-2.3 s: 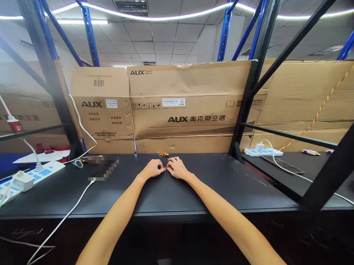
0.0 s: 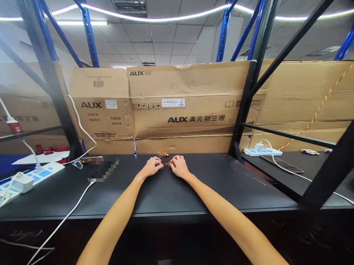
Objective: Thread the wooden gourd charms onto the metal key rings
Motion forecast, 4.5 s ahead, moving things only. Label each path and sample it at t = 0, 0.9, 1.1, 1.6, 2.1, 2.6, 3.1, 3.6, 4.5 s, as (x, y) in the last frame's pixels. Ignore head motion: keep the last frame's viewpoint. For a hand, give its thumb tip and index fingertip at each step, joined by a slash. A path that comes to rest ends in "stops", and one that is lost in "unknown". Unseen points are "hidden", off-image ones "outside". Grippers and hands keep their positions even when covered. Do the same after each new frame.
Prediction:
wooden gourd charm: (166, 155) (165, 160) (167, 166) (168, 168) (169, 167) stops
wooden gourd charm: (170, 163) hidden hidden hidden hidden hidden hidden (178, 158) (178, 158)
left hand: (162, 165)/(162, 168) (165, 166)/(167, 165) (167, 169)/(168, 170) (167, 170)/(165, 170) (167, 168)/(167, 170) (167, 170)/(165, 172) (165, 169)/(166, 172) (165, 170)/(168, 174) (166, 174)/(168, 176)
right hand: (171, 164)/(170, 163) (173, 164)/(172, 163) (171, 166)/(168, 160) (169, 167)/(168, 167) (171, 165)/(170, 166) (170, 166)/(169, 168) (171, 165)/(170, 168) (171, 167)/(170, 168) (172, 169)/(170, 171)

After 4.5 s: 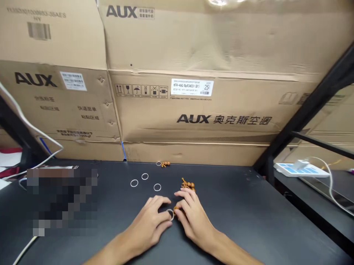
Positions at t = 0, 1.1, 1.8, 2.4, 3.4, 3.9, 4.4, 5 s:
wooden gourd charm: (165, 164) (165, 164) (165, 164) (165, 164) (170, 167) (175, 188) (178, 195) (180, 200)
wooden gourd charm: (176, 210) (177, 214) (174, 210) (177, 202) (186, 193) hidden hidden hidden
metal key ring: (159, 163) (159, 163) (159, 163) (159, 163) (168, 184) (174, 198) (174, 199) (177, 204)
metal key ring: (170, 214) (170, 217) (170, 216) hidden hidden (148, 197) stops
left hand: (171, 221)/(173, 224) (170, 225)/(171, 230) (167, 217)/(169, 225) (166, 218)/(166, 224) (167, 180)/(170, 178) (174, 206)/(179, 207) (175, 205)/(174, 209) (179, 210)/(178, 213)
right hand: (180, 209)/(176, 212) (180, 212)/(176, 216) (178, 208)/(175, 211) (181, 201)/(179, 203) (183, 196)/(184, 191) (183, 199)/(176, 195) (182, 202)/(179, 200) (182, 205)/(180, 203)

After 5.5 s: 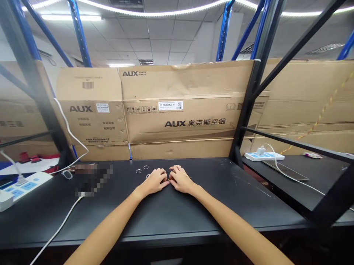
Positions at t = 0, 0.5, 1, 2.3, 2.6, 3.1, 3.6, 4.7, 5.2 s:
metal key ring: (168, 180) (167, 179) (167, 179) (168, 179) (165, 179) (165, 178) (165, 179) (165, 177) (163, 172)
left hand: (169, 182)/(166, 183) (166, 180)/(167, 183) (167, 181)/(167, 183) (168, 182)/(168, 186) (165, 181)/(164, 185) (166, 179)/(166, 183) (167, 181)/(165, 186) (164, 175)/(166, 181) (163, 170)/(164, 175)

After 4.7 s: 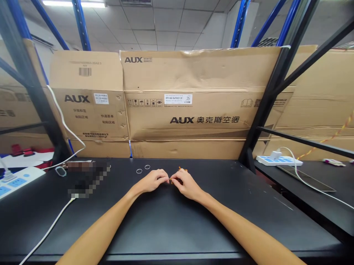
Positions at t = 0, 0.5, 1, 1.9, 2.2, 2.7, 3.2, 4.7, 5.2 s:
wooden gourd charm: hidden hidden (182, 175) hidden hidden (193, 171) stops
metal key ring: (169, 181) (167, 175) (157, 173) hidden hidden hidden hidden hidden hidden
left hand: (168, 178)/(169, 185) (166, 172)/(167, 178) (158, 178)/(158, 172) (152, 171)/(153, 168) (151, 171)/(152, 168) (160, 176)/(159, 168) (168, 183)/(166, 174) (169, 185)/(166, 174) (165, 180)/(163, 172)
right hand: (173, 179)/(171, 183) (175, 179)/(174, 181) (175, 179)/(176, 171) (181, 175)/(179, 173) (182, 173)/(180, 171) (171, 183)/(169, 174) (171, 185)/(170, 174) (177, 176)/(176, 169) (175, 180)/(171, 174)

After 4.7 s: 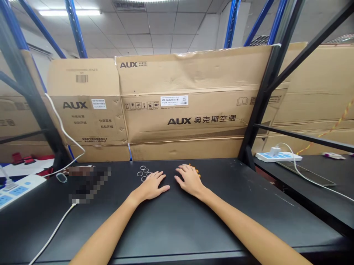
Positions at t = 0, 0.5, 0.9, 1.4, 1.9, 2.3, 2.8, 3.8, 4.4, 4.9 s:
left hand: (169, 187)/(166, 176) (166, 182)/(164, 174) (161, 179)/(164, 179) (163, 180)/(167, 180) (164, 179)/(163, 184) (164, 180)/(163, 184) (164, 176)/(164, 180) (168, 178)/(166, 186) stops
right hand: (176, 177)/(176, 170) (176, 181)/(171, 176) (175, 181)/(172, 179) (175, 183)/(173, 181) (174, 181)/(173, 181) (174, 181)/(173, 181) (174, 180)/(173, 180) (174, 180)/(175, 180) stops

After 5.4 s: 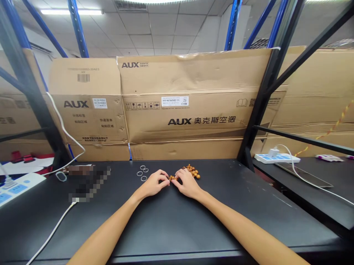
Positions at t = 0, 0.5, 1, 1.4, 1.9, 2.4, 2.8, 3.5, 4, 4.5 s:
wooden gourd charm: (173, 177) (172, 178) (172, 178) (172, 179) (172, 161) stops
wooden gourd charm: hidden hidden hidden hidden hidden hidden hidden (181, 171) (171, 169) (168, 178)
metal key ring: (168, 180) (168, 180) (167, 179) (166, 180) (166, 163) stops
left hand: (169, 181)/(169, 187) (168, 178)/(168, 185) (168, 178)/(168, 183) (166, 181)/(165, 182) (166, 182)/(167, 176) (167, 183)/(165, 175) (163, 178)/(157, 173) (162, 179)/(162, 176) (163, 178)/(165, 179) (163, 179)/(165, 179)
right hand: (173, 180)/(176, 182) (173, 180)/(175, 182) (174, 180)/(176, 181) (175, 179)/(175, 177) (172, 185)/(171, 176) (172, 185)/(171, 176) unknown

